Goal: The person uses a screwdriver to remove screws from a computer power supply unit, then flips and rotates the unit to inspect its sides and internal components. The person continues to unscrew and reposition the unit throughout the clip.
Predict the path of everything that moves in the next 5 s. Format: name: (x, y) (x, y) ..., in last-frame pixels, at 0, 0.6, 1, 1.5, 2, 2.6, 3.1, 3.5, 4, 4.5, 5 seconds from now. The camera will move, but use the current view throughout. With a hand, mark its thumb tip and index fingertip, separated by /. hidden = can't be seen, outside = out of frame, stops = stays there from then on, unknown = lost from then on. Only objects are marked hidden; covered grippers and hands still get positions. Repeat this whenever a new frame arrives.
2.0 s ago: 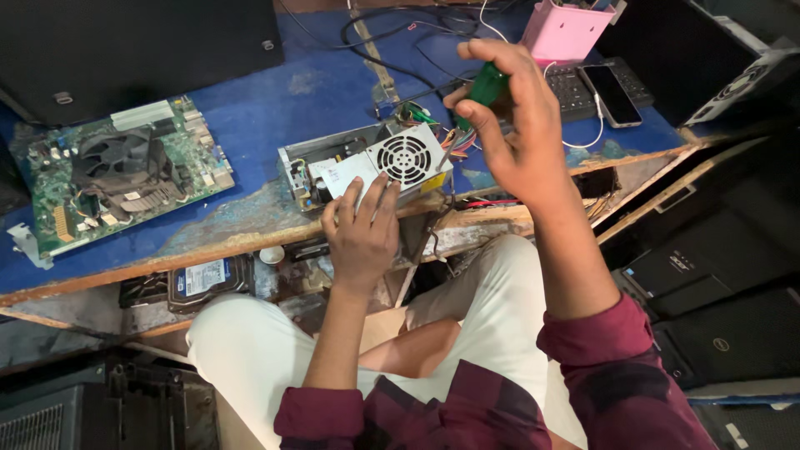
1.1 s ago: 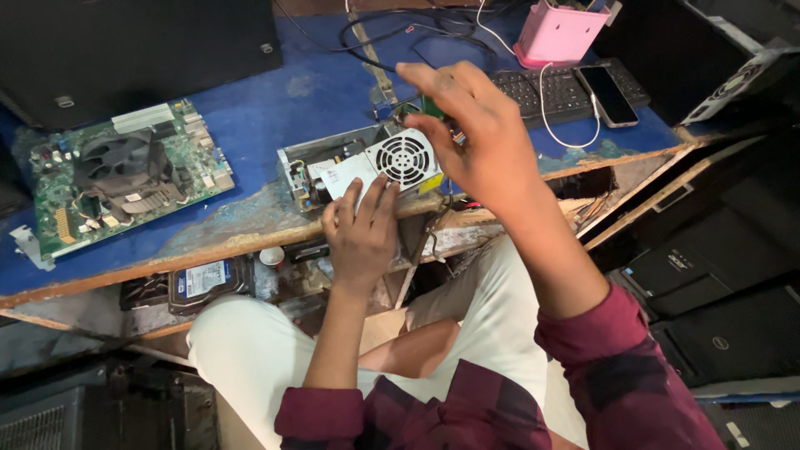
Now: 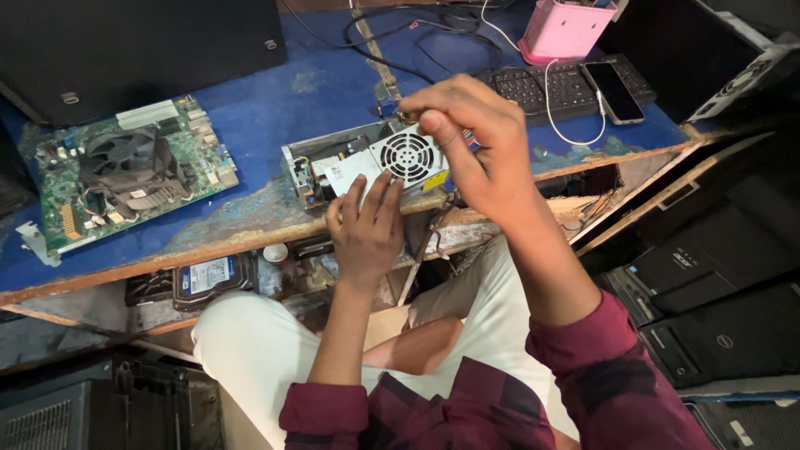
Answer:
green-handled screwdriver: (442, 127) (451, 113) (457, 104) (452, 103) (455, 104) (457, 103) (459, 105) (464, 98) (466, 102) (480, 108) (480, 113)
right hand: (422, 114)/(408, 105) (434, 114)/(437, 83) (433, 95)/(441, 51) (436, 73)/(441, 46) (446, 104)/(439, 67) (451, 96)/(443, 54) (445, 98)/(444, 55) (453, 89)/(451, 44) (442, 100)/(448, 57) (459, 100)/(476, 65) (455, 110)/(476, 67)

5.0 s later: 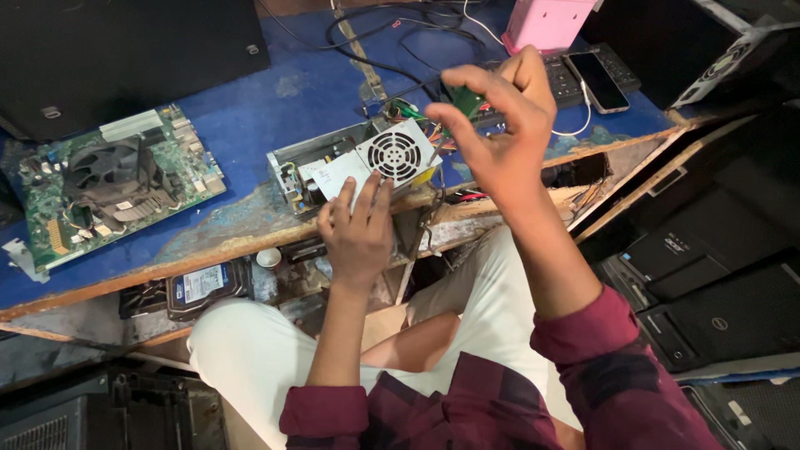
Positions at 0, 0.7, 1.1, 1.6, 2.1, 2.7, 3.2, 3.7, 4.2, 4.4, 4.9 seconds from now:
green-handled screwdriver: (460, 110) (516, 87) (511, 83) (531, 67) (504, 157) (462, 145) (373, 142) (376, 150) (364, 136) (363, 133) (366, 122)
left hand: (385, 206)/(387, 180) (385, 206)/(386, 179) (384, 206)/(385, 179) (390, 205)/(379, 183) (384, 203)/(378, 184) (385, 204)/(382, 184) (385, 206)/(383, 184) (364, 176)/(362, 168) (346, 156)/(350, 146) (350, 158)/(350, 146) (347, 148)/(351, 139)
right hand: (435, 108)/(452, 64) (511, 84)/(530, 41) (506, 76)/(525, 35) (529, 61)/(570, 13) (492, 168)/(497, 164) (443, 143)/(443, 137) (382, 145)/(359, 134) (379, 154)/(364, 147) (356, 146)/(370, 139) (358, 152)/(357, 142) (359, 136)/(362, 124)

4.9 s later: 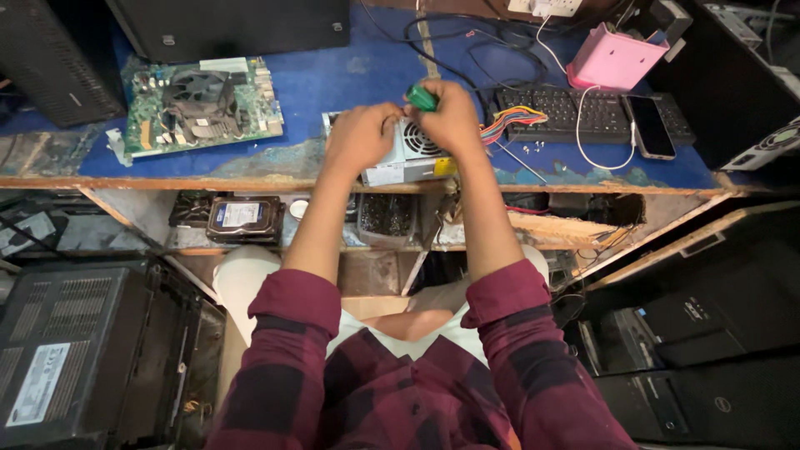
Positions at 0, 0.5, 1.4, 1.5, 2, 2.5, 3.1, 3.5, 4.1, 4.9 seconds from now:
green-handled screwdriver: (416, 101) (409, 65) (482, 58) (482, 57) (455, 59) (440, 54) (413, 52) (411, 59) (401, 60) (412, 52)
right hand: (407, 112)/(412, 102) (422, 71)/(412, 33) (481, 56)/(494, 24) (481, 57)/(494, 23) (452, 59)/(455, 26) (433, 57)/(439, 24) (412, 66)/(403, 50) (405, 90)/(408, 73) (400, 89)/(397, 87) (414, 79)/(410, 74)

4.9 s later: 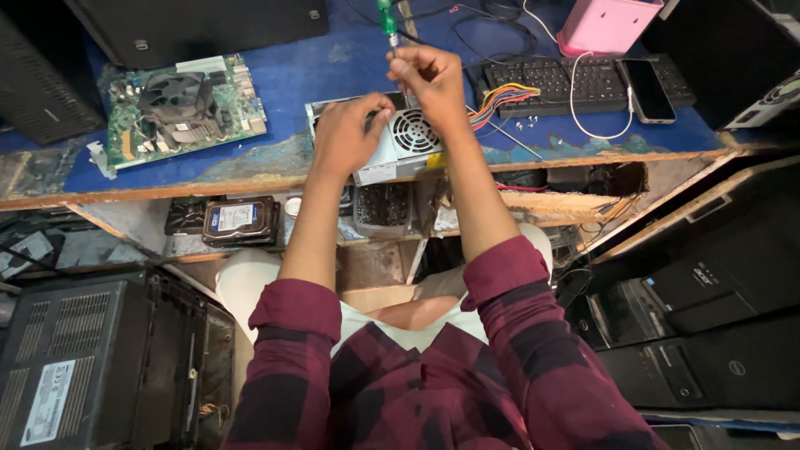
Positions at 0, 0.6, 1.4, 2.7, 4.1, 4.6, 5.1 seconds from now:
right hand: (395, 64)/(391, 58) (395, 61)/(394, 53) (398, 58)/(396, 49) (395, 66)/(393, 56) (385, 72)/(388, 64) (380, 78)/(390, 73) (391, 65)/(404, 63)

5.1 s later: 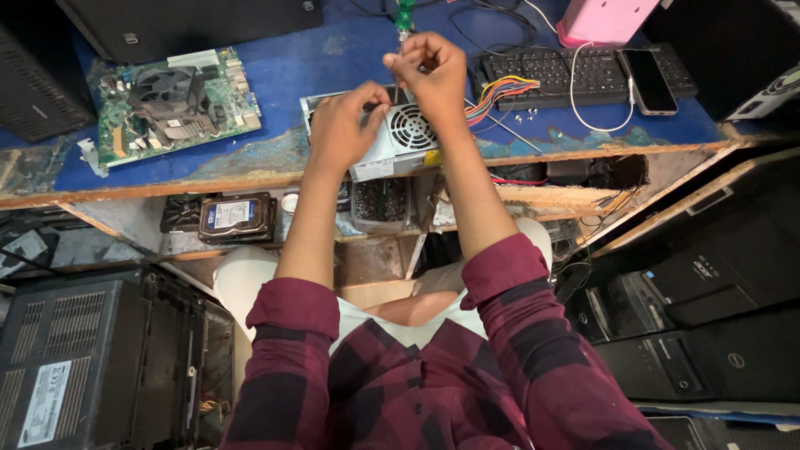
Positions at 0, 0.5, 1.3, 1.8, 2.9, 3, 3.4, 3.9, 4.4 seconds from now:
right hand: (387, 58)/(400, 56) (395, 51)/(408, 52) (396, 53)/(397, 44) (394, 56)/(398, 52) (392, 57)/(398, 50) (391, 58)/(397, 50) (391, 59)/(397, 52) (386, 66)/(393, 61) (377, 72)/(396, 69)

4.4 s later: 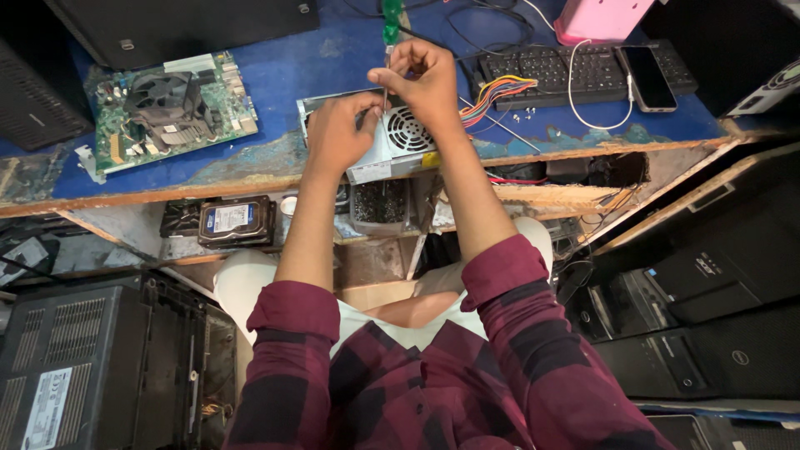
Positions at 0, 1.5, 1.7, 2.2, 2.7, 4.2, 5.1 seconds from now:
right hand: (373, 73)/(392, 70) (384, 63)/(371, 58) (385, 66)/(373, 60) (379, 69)/(382, 62) (384, 72)/(378, 64) (377, 73)/(397, 16) (394, 57)/(370, 49)

